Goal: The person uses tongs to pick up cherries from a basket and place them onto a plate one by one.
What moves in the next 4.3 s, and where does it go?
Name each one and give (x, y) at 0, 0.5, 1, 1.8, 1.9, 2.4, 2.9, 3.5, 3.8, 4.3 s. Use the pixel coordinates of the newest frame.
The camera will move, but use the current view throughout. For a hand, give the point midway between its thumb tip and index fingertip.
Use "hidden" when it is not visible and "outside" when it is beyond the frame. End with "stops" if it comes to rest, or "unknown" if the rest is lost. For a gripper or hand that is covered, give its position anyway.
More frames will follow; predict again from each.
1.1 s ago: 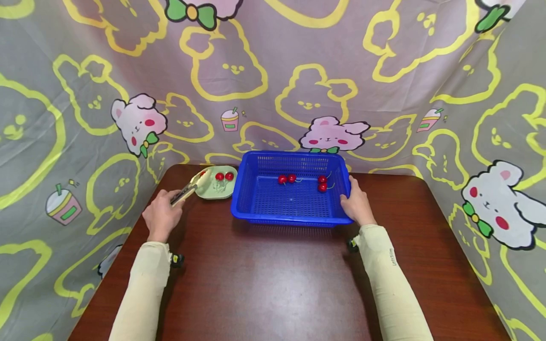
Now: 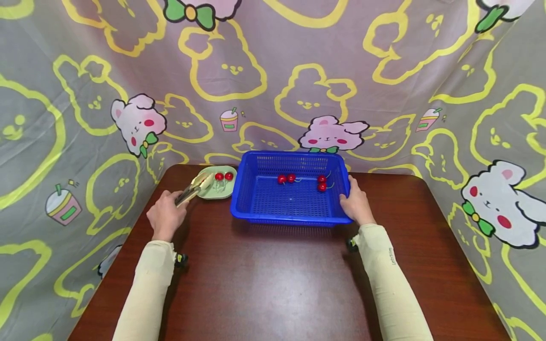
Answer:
metal tongs with cream tips: (194, 189) (193, 183) (217, 177) (254, 180) (257, 183) (262, 186) (265, 188) stops
left hand: (182, 197) (182, 193) (208, 183) (244, 187) (247, 188) (253, 190) (256, 191) stops

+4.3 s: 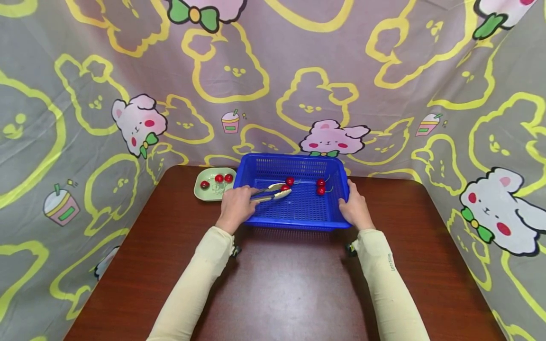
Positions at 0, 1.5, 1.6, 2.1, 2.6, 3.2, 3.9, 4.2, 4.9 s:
metal tongs with cream tips: (268, 193) (273, 192) (272, 192) (265, 190) (253, 188) (240, 186) (219, 180) (211, 180) (203, 182)
red cherry: (285, 188) (298, 179) (298, 179) (291, 176) (278, 174) (265, 172) (242, 163) (232, 161) (223, 166)
left hand: (258, 196) (263, 197) (262, 197) (254, 196) (242, 195) (228, 194) (206, 188) (198, 188) (191, 192)

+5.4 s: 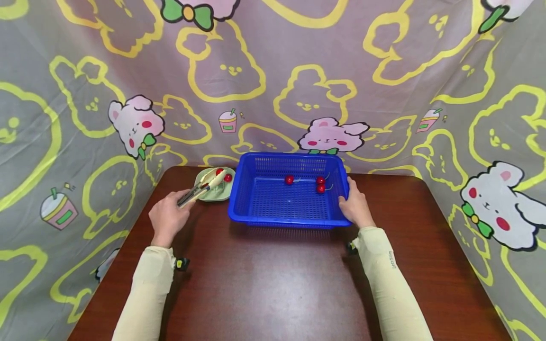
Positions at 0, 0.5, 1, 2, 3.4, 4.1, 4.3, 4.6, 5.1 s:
metal tongs with cream tips: (200, 188) (201, 192) (200, 193) (197, 195) (224, 180) (260, 186) (266, 189) (270, 193) (272, 192)
red cherry: (219, 171) (218, 178) (217, 180) (215, 183) stops
left hand: (190, 196) (189, 200) (188, 202) (186, 205) (216, 188) (251, 191) (257, 193) (262, 196) (264, 195)

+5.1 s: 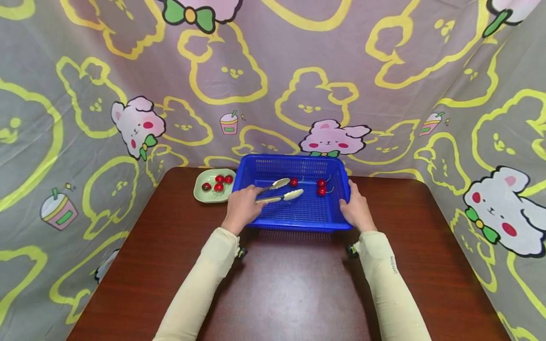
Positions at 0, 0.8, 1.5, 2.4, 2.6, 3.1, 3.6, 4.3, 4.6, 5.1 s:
metal tongs with cream tips: (273, 194) (278, 192) (273, 194) (277, 196) (276, 196) (278, 193) (276, 192) (264, 191) (257, 190) (243, 188)
red cherry: (293, 182) (300, 184) (296, 185) (293, 188) (293, 188) (297, 185) (296, 182) (286, 178) (280, 177) (267, 172)
left hand: (265, 197) (270, 194) (263, 197) (268, 198) (268, 198) (268, 197) (266, 198) (253, 198) (245, 197) (232, 196)

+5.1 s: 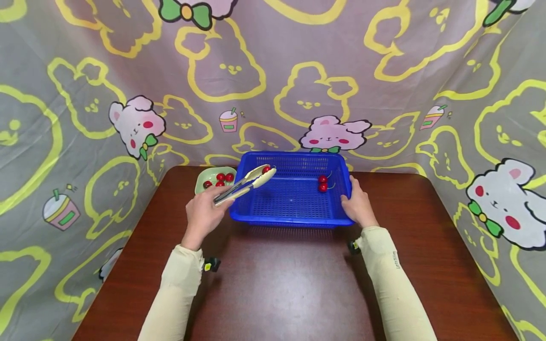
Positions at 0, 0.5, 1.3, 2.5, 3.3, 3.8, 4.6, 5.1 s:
metal tongs with cream tips: (243, 186) (230, 184) (210, 183) (197, 185) (197, 188) (198, 188) (201, 185) (210, 181)
red cherry: (267, 170) (253, 167) (230, 164) (212, 170) (210, 175) stops
left hand: (232, 194) (219, 194) (198, 193) (186, 195) (187, 197) (187, 198) (189, 193) (200, 189)

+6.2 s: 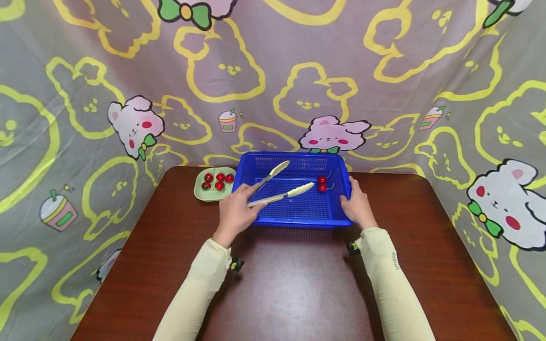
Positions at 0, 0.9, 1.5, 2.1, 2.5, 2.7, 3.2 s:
metal tongs with cream tips: (271, 188) (300, 195) (304, 196) (305, 195) (303, 193) (300, 192) (288, 190)
red cherry: (322, 188) (322, 188) (326, 191) (328, 189) (326, 182) (325, 181) (314, 177)
left hand: (262, 195) (292, 198) (296, 200) (297, 199) (293, 197) (291, 197) (277, 196)

